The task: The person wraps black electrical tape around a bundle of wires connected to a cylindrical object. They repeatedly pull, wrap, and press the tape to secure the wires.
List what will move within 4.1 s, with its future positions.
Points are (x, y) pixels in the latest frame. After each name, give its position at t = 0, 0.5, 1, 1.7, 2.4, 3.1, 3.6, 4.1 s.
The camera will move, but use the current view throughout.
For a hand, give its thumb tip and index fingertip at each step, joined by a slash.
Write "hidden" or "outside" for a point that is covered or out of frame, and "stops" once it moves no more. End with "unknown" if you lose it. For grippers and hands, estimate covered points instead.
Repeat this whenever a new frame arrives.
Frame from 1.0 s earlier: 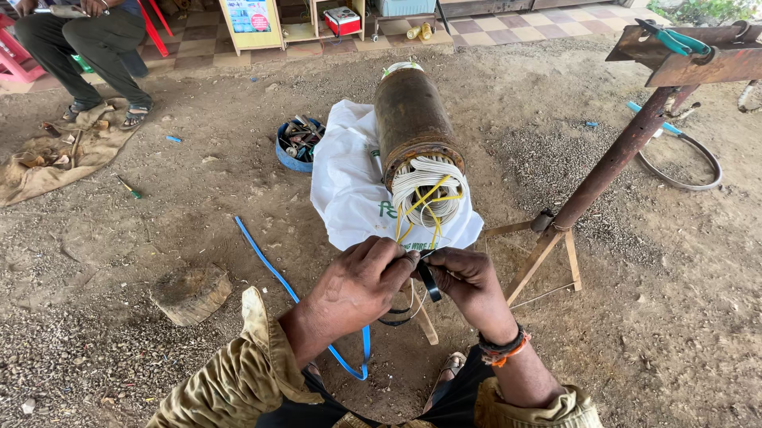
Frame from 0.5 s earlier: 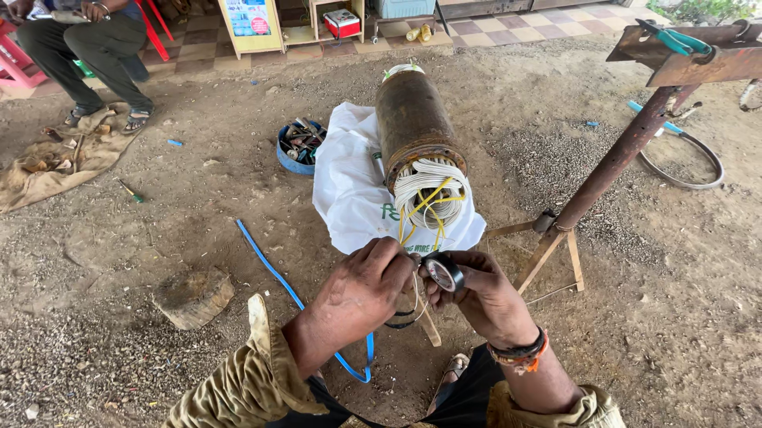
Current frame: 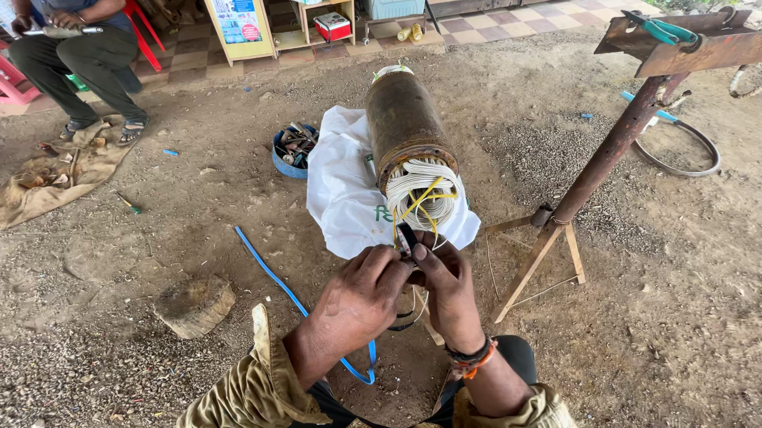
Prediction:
black electrical tape roll: (406, 239) (415, 278) (432, 286) (405, 246) (416, 284) (425, 256) (404, 251) (416, 276)
left hand: (397, 287)/(403, 270) (385, 277)/(403, 257) (388, 289)/(404, 265) (392, 292)/(405, 271) (390, 281)/(402, 261) (393, 282)/(394, 274) (392, 284)/(404, 266) (394, 275)/(407, 250)
right hand: (423, 250)/(410, 236) (423, 276)/(416, 256) (434, 274)/(417, 269) (423, 252)/(411, 236) (416, 277)/(410, 265) (447, 260)/(425, 274) (418, 252)/(402, 231) (415, 268)/(409, 254)

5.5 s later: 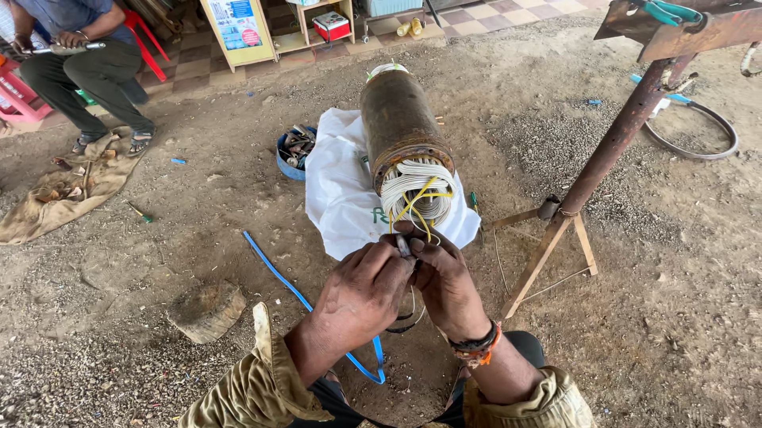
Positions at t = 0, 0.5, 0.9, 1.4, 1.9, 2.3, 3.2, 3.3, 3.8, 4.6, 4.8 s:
black electrical tape roll: (402, 246) (421, 274) (428, 280) (421, 247) (411, 270) (413, 274) (404, 266) (406, 267) (419, 274) (400, 242) (398, 243)
left hand: (400, 279)/(409, 260) (395, 281)/(411, 247) (392, 284)/(401, 265) (396, 285)/(396, 266) (395, 285)/(407, 256) (389, 283)/(407, 248) (385, 269)/(408, 237) (385, 265)/(406, 238) (388, 273)/(396, 257) (388, 277)/(394, 261) (387, 271)/(395, 260)
right hand: (424, 246)/(401, 229) (425, 270)/(412, 257) (427, 271)/(413, 264) (455, 255)/(424, 272) (416, 244)/(396, 242) (425, 261)/(416, 247) (419, 267)/(413, 249) (408, 264)/(403, 245) (420, 264)/(411, 257) (433, 249)/(423, 257) (414, 246)/(410, 250)

